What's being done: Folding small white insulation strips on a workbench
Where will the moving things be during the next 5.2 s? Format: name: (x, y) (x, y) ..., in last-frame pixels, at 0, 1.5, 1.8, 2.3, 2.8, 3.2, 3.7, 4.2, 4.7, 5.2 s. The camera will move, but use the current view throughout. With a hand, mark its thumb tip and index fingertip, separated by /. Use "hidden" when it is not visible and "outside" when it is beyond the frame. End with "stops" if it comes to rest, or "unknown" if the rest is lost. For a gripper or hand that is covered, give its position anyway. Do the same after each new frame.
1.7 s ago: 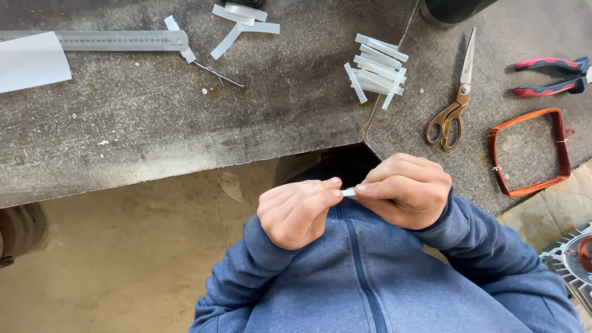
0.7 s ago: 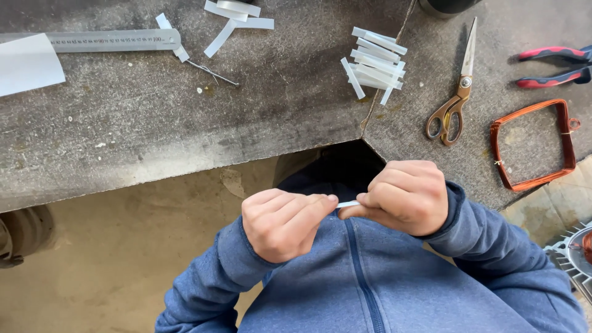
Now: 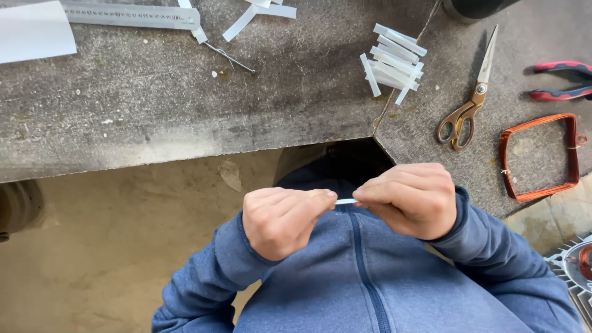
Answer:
white insulation strip: (345, 202) (352, 169) (346, 167) (347, 165) (342, 168) (333, 173) (332, 169) (334, 176) (338, 169) (347, 158)
left hand: (325, 204)/(333, 202) (342, 169)/(345, 165) (344, 169)/(348, 158) (346, 162)/(350, 159) (337, 165)/(339, 166) (317, 174)/(320, 175) (310, 175)/(311, 172) (335, 177)/(337, 173) (329, 169)/(336, 167) (336, 159)/(343, 156)
right hand: (359, 196)/(359, 201) (353, 168)/(351, 162) (352, 163)/(352, 161) (352, 159)/(351, 160) (346, 162)/(348, 167) (342, 173)/(346, 171) (338, 175)/(358, 161) (339, 172)/(339, 173) (346, 168)/(345, 169) (356, 156)/(352, 158)

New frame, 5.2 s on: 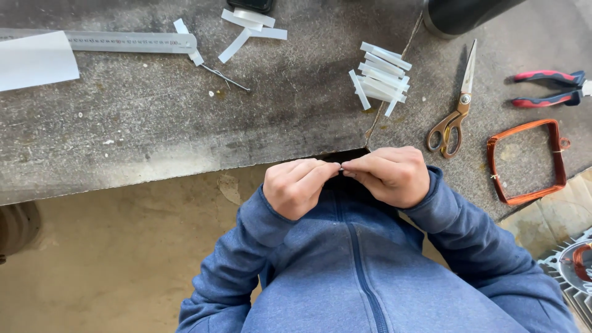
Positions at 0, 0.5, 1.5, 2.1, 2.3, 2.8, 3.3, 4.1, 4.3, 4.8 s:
steel ruler: (100, 42) (100, 42) (100, 42) outside outside (7, 43) (41, 54) stops
white insulation strip: (189, 42) (189, 42) (189, 42) (189, 42) (168, 33) (212, 56) (236, 68) stops
white insulation strip: (234, 45) (231, 45) (236, 63) (279, 107) stops
white insulation strip: (267, 32) (267, 32) (267, 32) (267, 32) (267, 32) (267, 32) (341, 79) (321, 76) stops
white insulation strip: (241, 20) (241, 20) (241, 20) (241, 20) (241, 20) (273, 34) (281, 42) (293, 55) (320, 105) (356, 177)
white insulation strip: (254, 17) (254, 17) (254, 17) (254, 17) (254, 17) (254, 17) (342, 64) (285, 75) stops
white insulation strip: hidden hidden hidden hidden hidden (258, 49) hidden hidden hidden (267, 102)
left hand: (331, 171)/(337, 168) (229, 62)/(212, 32) (242, 76)/(221, 51) (156, 50)/(162, 27) (166, 40)/(157, 34) (257, 51)/(245, 13) (338, 121)/(324, 74) (289, 73)/(285, 52) (308, 110)/(309, 103) (340, 170)/(343, 164)
right hand: (350, 167)/(347, 169) (394, 95)/(398, 78) (340, 151)/(337, 149) (339, 151)/(337, 150) (339, 152)/(337, 151) (339, 151)/(337, 150) (339, 153)/(336, 148) (340, 152)/(337, 150) (351, 153)/(351, 136) (352, 173)/(354, 165)

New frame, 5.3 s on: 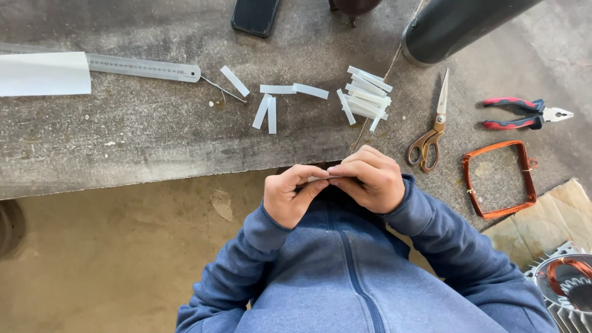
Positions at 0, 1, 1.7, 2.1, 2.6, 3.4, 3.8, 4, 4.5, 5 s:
white insulation strip: (328, 178) (306, 222) (296, 229) (304, 224) (302, 202) (326, 204) (318, 201) (315, 201) (315, 196) (313, 185)
left hand: (329, 181)/(328, 172) (291, 224)/(297, 224) (302, 225)/(298, 230) (294, 225)/(295, 231) (289, 211)/(285, 206) (320, 209)/(318, 199) (315, 203)/(317, 197) (314, 200)/(317, 198) (314, 193)/(316, 193) (306, 184)/(307, 185)
right hand: (331, 174)/(331, 171) (325, 211)/(329, 218) (310, 229)/(306, 230) (322, 216)/(322, 219) (327, 192)/(328, 189) (324, 208)/(320, 196) (320, 201)/(318, 197) (318, 201)/(316, 198) (319, 194)/(319, 193) (319, 182)/(323, 182)

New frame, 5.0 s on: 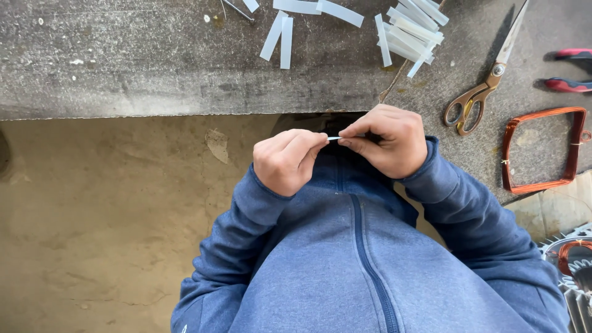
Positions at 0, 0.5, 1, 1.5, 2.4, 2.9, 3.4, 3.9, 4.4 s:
white insulation strip: (340, 13) (340, 13) (340, 13) (340, 13) (332, 16) (342, 123) (347, 136) (339, 169) (313, 213)
white insulation strip: (334, 139) (335, 136) (328, 133) (340, 124) hidden hidden hidden hidden hidden
left hand: (325, 135)/(326, 137) (316, 134)/(317, 135) (327, 136)/(325, 125) (333, 124)/(336, 122) (277, 87)/(282, 76) (337, 135)/(341, 115) (340, 138)/(343, 132) (327, 166)/(337, 169) (310, 223)/(310, 213)
right hand: (340, 135)/(345, 135) (344, 136)/(360, 135) (339, 130)/(336, 130) (351, 120)/(347, 121) (330, 18)/(335, 12) (347, 127)/(349, 120) (352, 133)/(350, 129) (350, 161)/(347, 167) (324, 213)/(325, 218)

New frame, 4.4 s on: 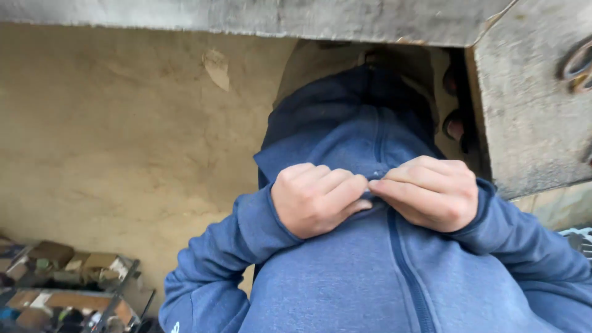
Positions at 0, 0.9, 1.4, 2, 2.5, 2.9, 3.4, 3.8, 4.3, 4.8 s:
white insulation strip: (368, 188) (392, 205) (422, 172) (399, 167) (395, 162) (394, 160) (392, 169) (393, 172) (397, 170) (432, 145)
left hand: (366, 202)/(361, 183) (368, 211)/(368, 199) (401, 180)/(403, 169) (384, 175)/(393, 168) (388, 162)/(393, 158) (390, 160)/(393, 158) (378, 165)/(382, 169) (369, 168)/(369, 169) (394, 173)/(401, 161) (421, 155)/(426, 142)
right hand: (382, 188)/(379, 192) (413, 203)/(403, 206) (411, 176)/(407, 168) (409, 167)/(400, 157) (398, 164)/(396, 161) (398, 157)/(394, 160) (403, 169)/(399, 173) (408, 170)/(411, 177) (404, 176)/(400, 174) (431, 148)/(428, 144)

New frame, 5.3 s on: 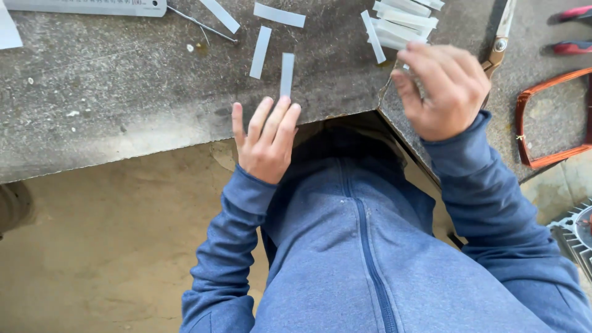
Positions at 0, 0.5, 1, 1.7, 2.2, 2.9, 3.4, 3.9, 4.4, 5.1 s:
white insulation strip: (287, 77) (340, 164) (345, 174) (350, 177) (344, 209) (348, 203) (344, 196) (346, 188) (347, 187) (357, 197)
left hand: (296, 123)/(298, 107) (337, 163)/(336, 157) (344, 175)/(345, 167) (346, 176)/(348, 173) (318, 223)/(338, 215) (330, 204)/(330, 204) (339, 197)/(336, 179) (343, 193)/(345, 183) (345, 188)/(348, 185) (340, 194)/(349, 196)
right hand: (394, 66)/(402, 53) (345, 165)/(345, 164) (352, 176)/(351, 172) (351, 173)/(352, 171) (354, 206)/(354, 211) (355, 204)/(366, 196) (353, 197)/(349, 200) (357, 189)/(355, 186) (354, 187)/(352, 184) (368, 196)/(370, 199)

